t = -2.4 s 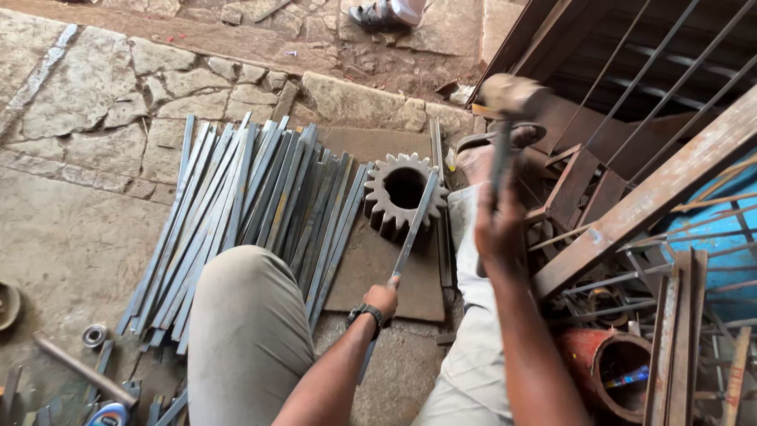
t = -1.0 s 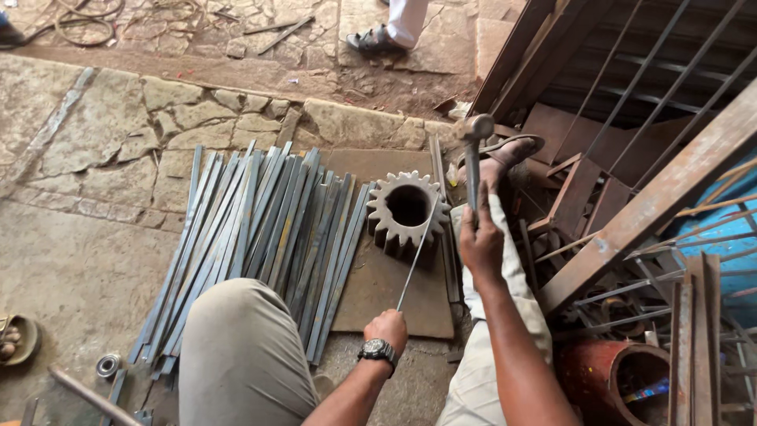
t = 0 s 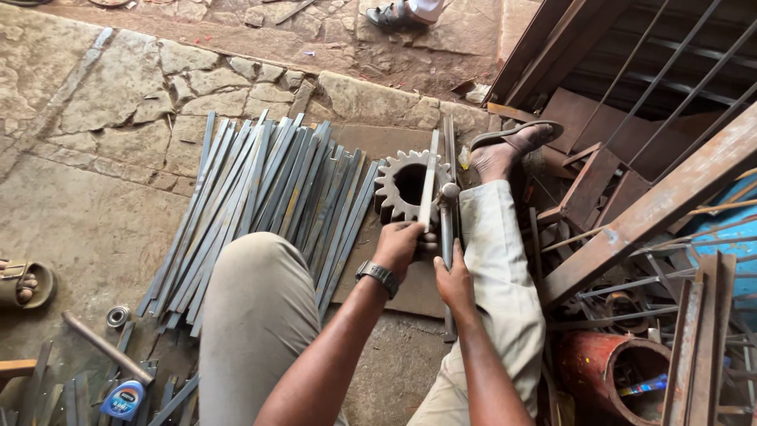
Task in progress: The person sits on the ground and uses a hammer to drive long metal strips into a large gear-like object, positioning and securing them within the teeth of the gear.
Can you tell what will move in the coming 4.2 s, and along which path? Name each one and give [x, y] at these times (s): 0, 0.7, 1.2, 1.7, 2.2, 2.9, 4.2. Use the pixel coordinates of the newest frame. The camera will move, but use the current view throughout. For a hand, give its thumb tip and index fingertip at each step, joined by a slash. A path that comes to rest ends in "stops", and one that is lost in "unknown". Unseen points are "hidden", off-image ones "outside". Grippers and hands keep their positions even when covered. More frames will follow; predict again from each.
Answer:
long flat metal strip: [428, 189] [438, 163] [437, 162] [431, 164] [429, 161] [429, 161] [415, 182]
left hand: [422, 225]/[429, 229] [421, 172]/[446, 184] [423, 172]/[445, 184] [423, 172]/[442, 186] [421, 171]/[437, 187] [420, 171]/[437, 183] [411, 238]/[411, 256]
right hand: [437, 257]/[459, 237] [438, 257]/[451, 259] [438, 266]/[442, 287] [437, 265]/[439, 287] stops

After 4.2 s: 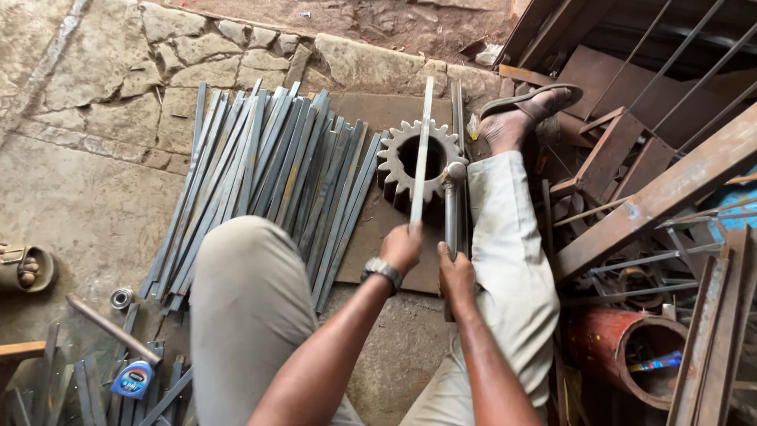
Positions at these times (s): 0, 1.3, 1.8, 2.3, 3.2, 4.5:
metal-handled hammer: [452, 219] [458, 208] [456, 229] [458, 227] [461, 179] [459, 207]
long flat metal strip: [422, 160] [437, 153] [441, 130] [434, 131] [429, 143] [427, 143]
left hand: [418, 219]/[417, 238] [429, 177]/[434, 198] [436, 140]/[447, 163] [427, 141]/[442, 162] [412, 207]/[416, 225] [420, 136]/[431, 159]
right hand: [442, 243]/[443, 265] [450, 230]/[450, 258] [447, 232]/[448, 260] [448, 234]/[448, 259] [452, 216]/[453, 232] [446, 229]/[450, 253]

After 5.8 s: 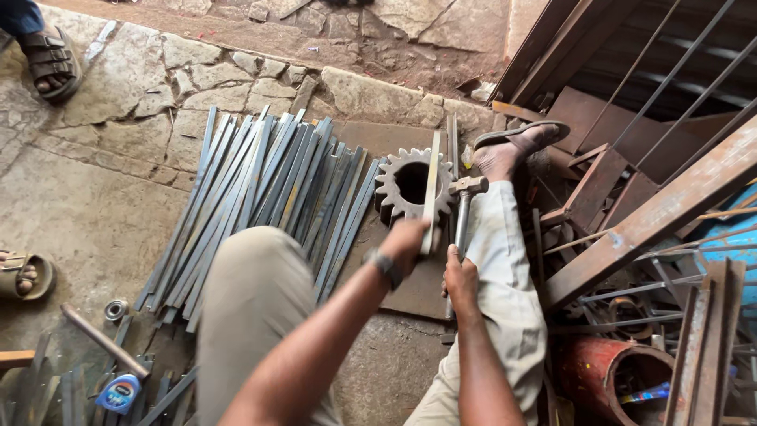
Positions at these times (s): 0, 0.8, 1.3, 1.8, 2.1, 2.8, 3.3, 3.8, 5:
metal-handled hammer: [461, 227] [459, 228] [458, 229] [474, 201] [448, 192] [455, 224] [453, 227] [454, 228] [447, 205]
long flat metal strip: [432, 193] [446, 157] [443, 170] [425, 183] [419, 198] [435, 162] [435, 153] [432, 153] [409, 244]
left hand: [430, 221]/[436, 229] [435, 161]/[457, 174] [435, 170]/[456, 179] [401, 249]/[397, 252] [400, 259]/[396, 260] [425, 171]/[449, 179] [425, 161]/[449, 164] [434, 166]/[438, 168] [386, 298]/[389, 322]
right hand: [453, 246]/[448, 268] [450, 242]/[448, 264] [446, 243]/[448, 265] [467, 234]/[458, 253] [446, 221]/[448, 241] [450, 241]/[446, 265] [446, 243]/[443, 264] [445, 244]/[442, 265] [445, 230]/[450, 249]

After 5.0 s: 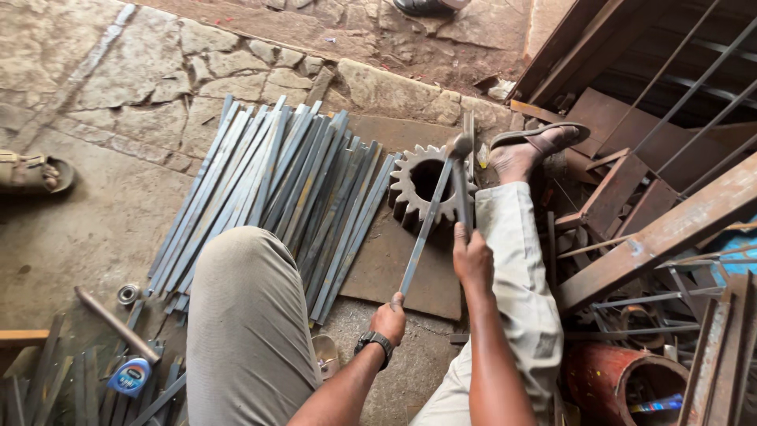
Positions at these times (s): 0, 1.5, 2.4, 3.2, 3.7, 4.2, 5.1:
metal-handled hammer: [462, 199] [458, 239] [472, 223] [484, 187] [465, 180] [477, 222] [397, 287]
long flat metal strip: [422, 237] [453, 160] [425, 230] [426, 245] [423, 250] [407, 215] [363, 296]
left hand: [399, 290]/[400, 313] [441, 163]/[470, 171] [395, 293]/[399, 318] [397, 322]/[391, 339] [402, 327]/[394, 342] [393, 286]/[385, 294] [402, 210]/[370, 177]
right hand: [460, 223]/[464, 242] [455, 241]/[449, 262] [466, 243]/[456, 255] [482, 206]/[488, 193] [475, 191]/[483, 176] [462, 242]/[465, 240] [402, 302]/[411, 280]

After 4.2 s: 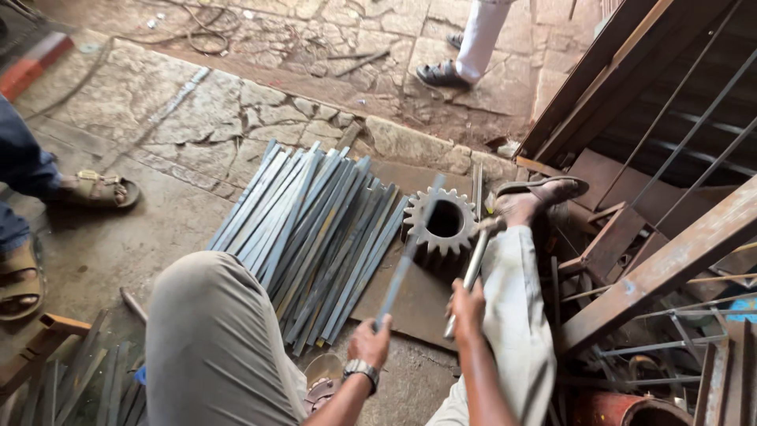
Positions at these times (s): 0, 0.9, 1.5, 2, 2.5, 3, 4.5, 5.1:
metal-handled hammer: [473, 266] [393, 327] [400, 336] stops
long flat metal strip: [408, 254] [352, 314] [352, 314] [352, 314] [352, 314] [352, 314] [445, 213] [455, 227]
left hand: [388, 321]/[380, 330] [389, 233]/[365, 204] [461, 265]/[453, 251] [436, 270]/[425, 256] [382, 247]/[377, 236] [369, 250]/[376, 241] [443, 254]/[441, 251] [448, 245]/[455, 254]
right hand: [456, 283]/[459, 282] [395, 338]/[407, 317] [548, 304]/[555, 297] [545, 263]/[550, 253] [490, 218]/[495, 213] [582, 317]/[585, 319] [460, 358]/[459, 362] [393, 364]/[414, 349]

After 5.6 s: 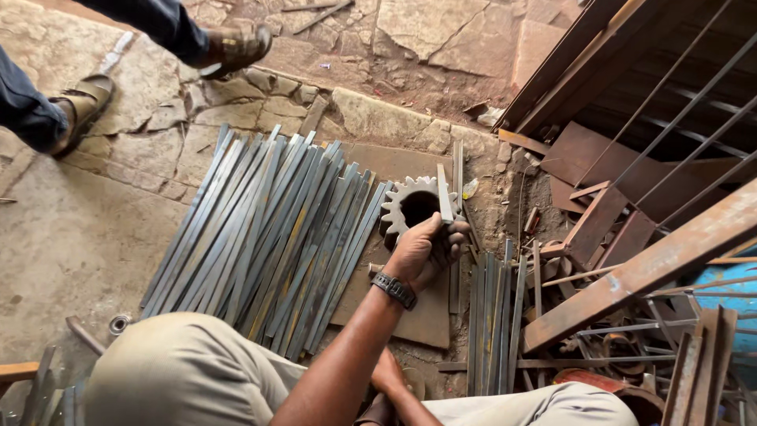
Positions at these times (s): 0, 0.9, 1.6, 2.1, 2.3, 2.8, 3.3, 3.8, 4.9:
metal-handled hammer: [411, 331] [478, 311] [479, 249] [452, 270] [454, 271] [452, 274] [454, 275] [457, 265] [443, 249]
long flat metal strip: [444, 195] [436, 196] [432, 206] [436, 197] [437, 185] [441, 180] [441, 187] [439, 201] [437, 183]
left hand: [436, 213]/[458, 223] [409, 253]/[412, 268] [410, 264]/[403, 275] [430, 212]/[440, 218] [425, 191]/[442, 205] [432, 190]/[454, 203] [436, 203]/[442, 204] [416, 279]/[415, 285] [407, 252]/[398, 250]
right hand: [358, 354]/[373, 345] [481, 367]/[466, 388] [465, 295]/[461, 314] [443, 311]/[450, 328] [444, 308]/[451, 323] [440, 309]/[445, 324] [439, 310]/[441, 328] [450, 307]/[446, 330] [441, 287]/[446, 310]

